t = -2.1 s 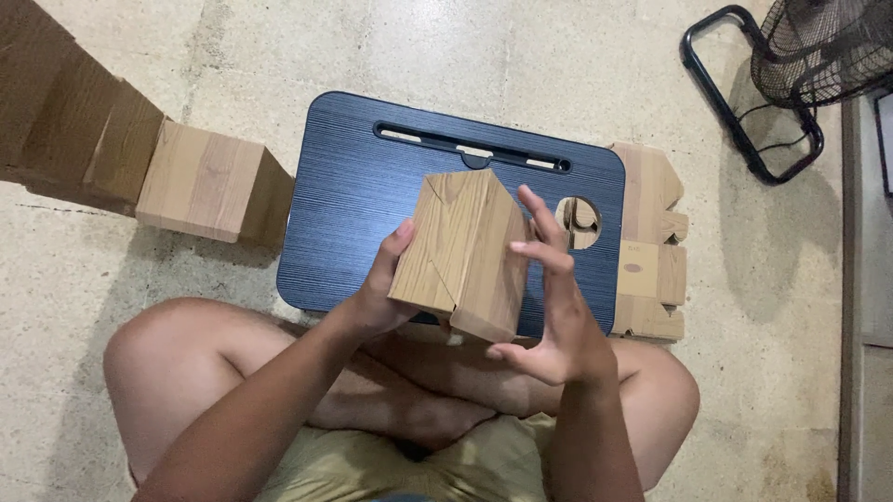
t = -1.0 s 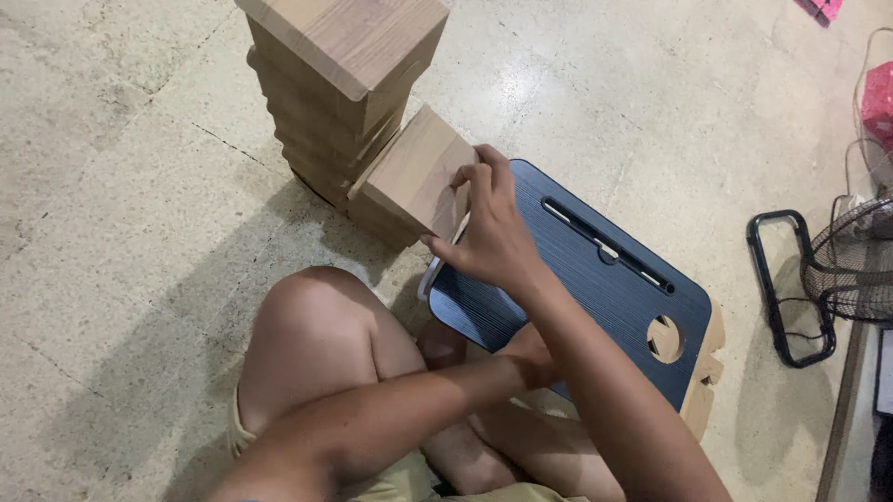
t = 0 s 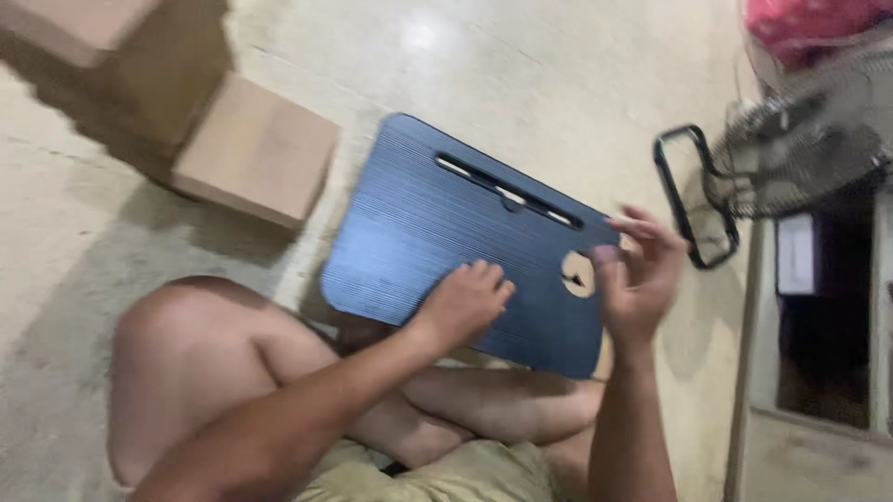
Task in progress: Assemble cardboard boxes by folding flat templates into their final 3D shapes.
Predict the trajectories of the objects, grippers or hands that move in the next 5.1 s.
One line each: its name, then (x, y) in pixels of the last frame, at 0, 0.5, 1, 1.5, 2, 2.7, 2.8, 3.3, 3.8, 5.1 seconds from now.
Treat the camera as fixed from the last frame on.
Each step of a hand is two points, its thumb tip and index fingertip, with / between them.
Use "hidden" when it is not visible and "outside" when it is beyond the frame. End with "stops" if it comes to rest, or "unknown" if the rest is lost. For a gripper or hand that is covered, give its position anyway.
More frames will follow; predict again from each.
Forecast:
die-cut cardboard box template: (628, 297) (628, 297) (626, 310) (623, 309) (632, 329) (538, 265) (510, 264) (509, 265) (496, 263) (490, 259)
left hand: (499, 308)/(505, 288) (503, 305)/(507, 280) (493, 307)/(499, 283) (491, 310)/(499, 288) (494, 308)/(501, 287) (560, 389)/(543, 367) (557, 367)/(546, 362) (510, 320)/(513, 281) (488, 320)/(497, 277) (479, 310)/(483, 251)
right hand: (594, 245)/(640, 224) (609, 325)/(651, 313) (602, 332)/(644, 300) (600, 329)/(644, 305) (663, 321)/(687, 319) (484, 333)/(494, 298) (475, 337)/(485, 309) (549, 307)/(583, 290) (548, 302)/(593, 275) (506, 329)/(561, 275)

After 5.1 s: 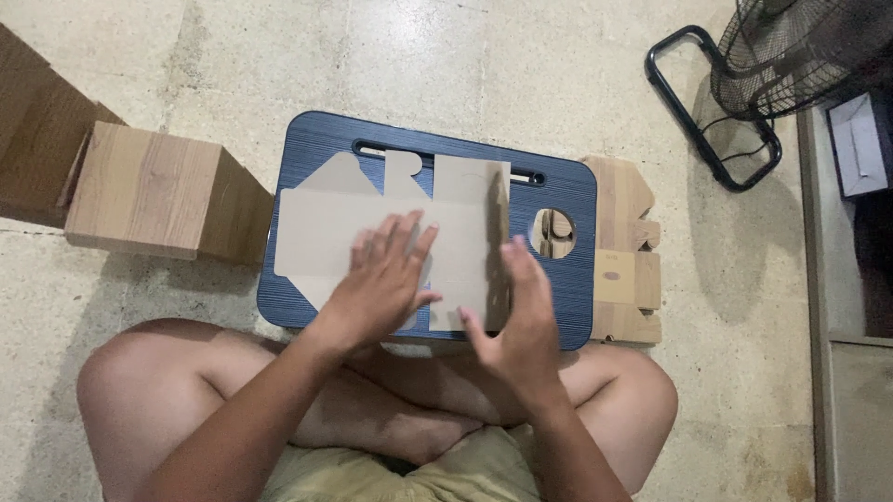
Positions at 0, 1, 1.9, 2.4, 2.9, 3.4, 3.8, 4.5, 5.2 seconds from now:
die-cut cardboard box template: (412, 241) (437, 248) (416, 246) (417, 247) (431, 238) (443, 238) (462, 244) stops
left hand: (439, 295)/(434, 231) (431, 269)/(442, 240) (410, 257)/(387, 199) (349, 206)/(342, 184) (359, 216)/(327, 178) (331, 214)/(303, 179) (340, 194)/(383, 199) (424, 274)/(422, 253) (434, 279)/(451, 221)
right hand: (464, 311)/(510, 242) (541, 278)/(511, 246) (427, 319)/(432, 272) (430, 343)/(429, 280) (514, 313)/(508, 292) (541, 302)/(608, 302) (447, 311)/(442, 268) (482, 296)/(484, 248) (489, 294)/(494, 244)

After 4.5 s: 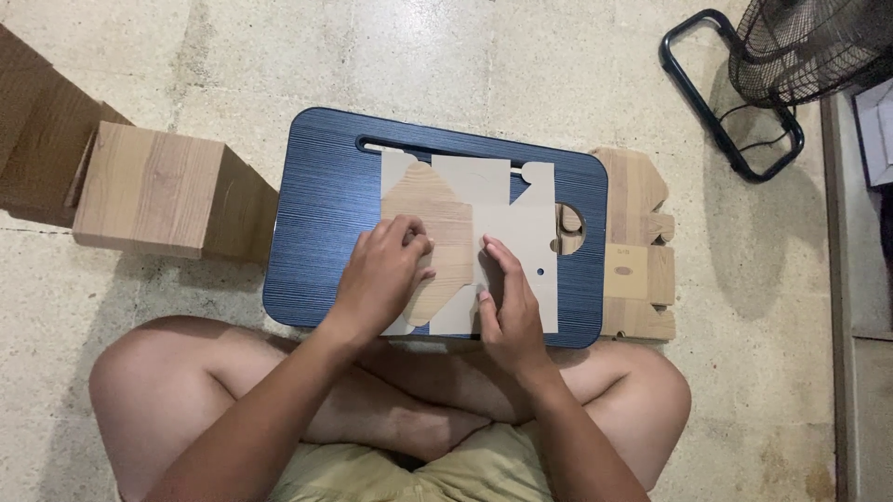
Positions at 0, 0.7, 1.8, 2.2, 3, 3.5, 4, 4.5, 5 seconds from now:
die-cut cardboard box template: (465, 247) (469, 245) (421, 243) stops
left hand: (430, 271)/(428, 250) (439, 277)/(455, 218) (461, 344)/(478, 283) (464, 341)/(476, 288) (441, 297)/(456, 268) (386, 280)/(417, 258) (386, 270)/(407, 250) (387, 263)/(405, 248) (381, 257)/(399, 236)
right hand: (488, 294)/(490, 244) (495, 292)/(500, 241) (523, 356)/(516, 288) (535, 293)/(535, 277) (452, 347)/(468, 298) (464, 336)/(456, 317) (476, 280)/(474, 238) (428, 315)/(426, 278) (374, 348)/(377, 311)

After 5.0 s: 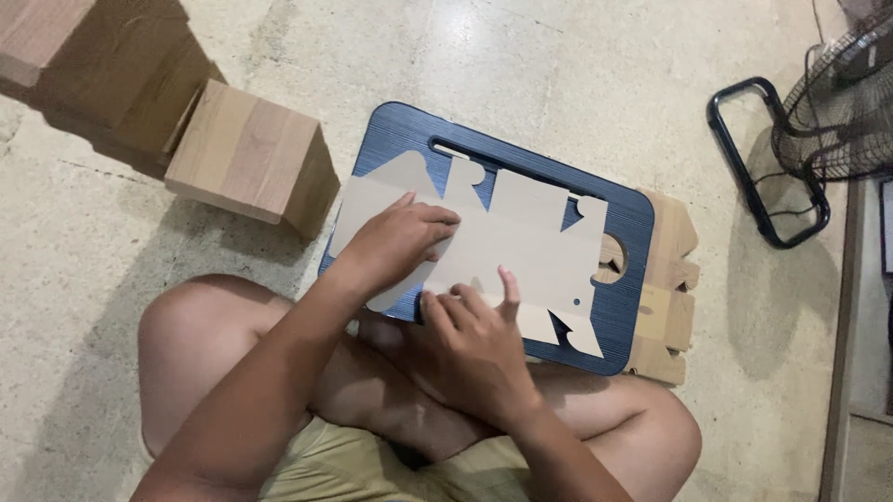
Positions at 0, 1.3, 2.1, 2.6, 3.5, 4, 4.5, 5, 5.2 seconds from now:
left hand: (432, 253)/(452, 236) (413, 212)/(440, 210) (412, 198)/(438, 174) (416, 184)/(437, 169) (403, 225)/(404, 215) (422, 260)/(408, 218) (423, 257)/(413, 212) (441, 260)/(441, 214) (563, 415)/(597, 382)
right hand: (416, 338)/(425, 304) (382, 313)/(377, 281) (405, 254)/(420, 219) (475, 292)/(481, 263) (473, 301)/(474, 273) (460, 239)/(481, 176) (461, 216)/(467, 159) (435, 256)/(442, 226) (455, 248)/(452, 217)

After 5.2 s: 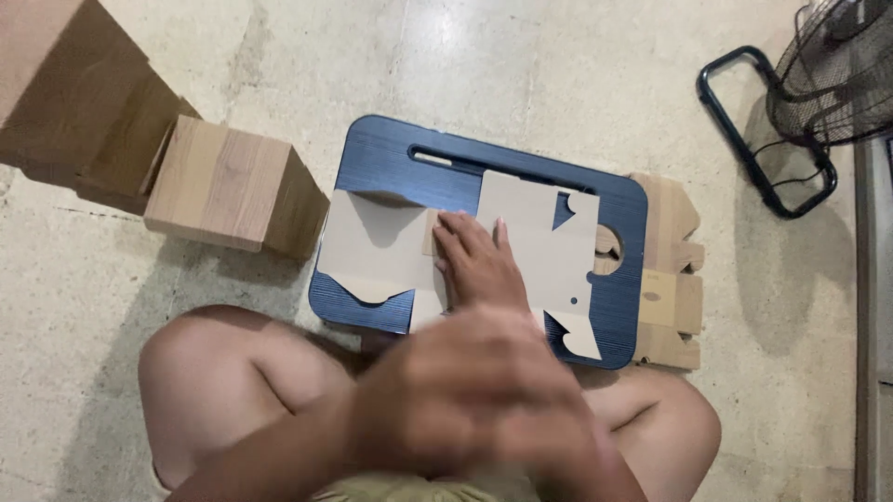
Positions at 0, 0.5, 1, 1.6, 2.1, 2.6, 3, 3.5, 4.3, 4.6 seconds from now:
left hand: (534, 431)/(573, 391) (518, 372)/(531, 336) (455, 272)/(472, 225) (465, 287)/(473, 219) (467, 288)/(485, 245) (467, 288)/(482, 246) (465, 288)/(482, 246) (466, 288)/(483, 248) (473, 375)/(501, 311) (472, 352)/(485, 317)
right hand: (442, 258)/(436, 227) (440, 263)/(429, 224) (491, 236)/(509, 162) (487, 275)/(493, 239) (556, 250)/(570, 184) (556, 250)/(572, 190) (553, 250)/(573, 194) (543, 284)/(554, 261) (582, 331)/(570, 323) (582, 314)/(568, 305)

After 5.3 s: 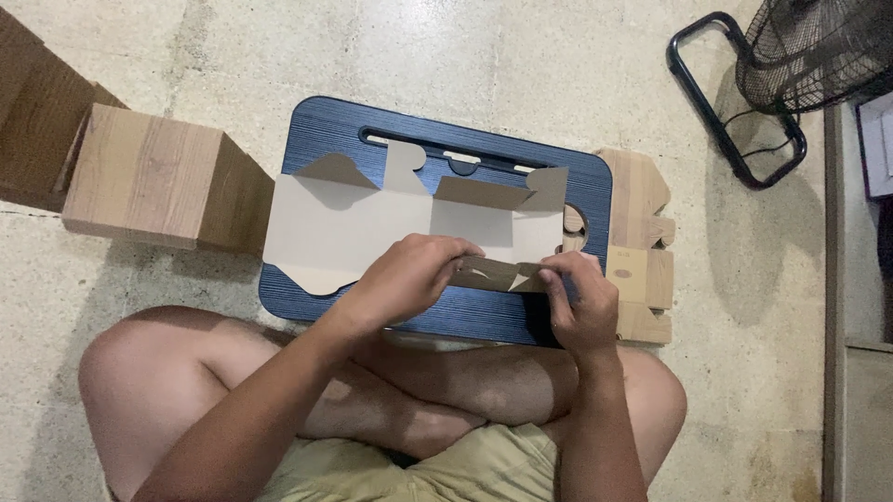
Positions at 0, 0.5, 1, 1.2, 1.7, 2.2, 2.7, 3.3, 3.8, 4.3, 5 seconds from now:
die-cut cardboard box template: (421, 229) (416, 231) (416, 227) (415, 228) (411, 229) (409, 200) (416, 205) (422, 202) (426, 199) (425, 198) (431, 252)
left hand: (457, 259)/(474, 250) (457, 266)/(481, 258) (459, 267)/(476, 267) (466, 275)/(479, 275) (343, 312)/(371, 263) (429, 259)/(441, 251) (452, 268)/(460, 268) (465, 267)/(467, 265) (434, 260)/(451, 235) (443, 259)/(447, 247) (465, 272)/(459, 256)
right hand: (545, 269)/(540, 271) (495, 273)/(502, 271) (492, 268)/(498, 273) (477, 274)/(485, 281) (486, 271)/(478, 269) (479, 263)/(484, 270) (481, 264)/(487, 271) (487, 264)/(491, 274) (481, 260)/(489, 269) (480, 265)/(488, 270) (492, 268)/(501, 274)

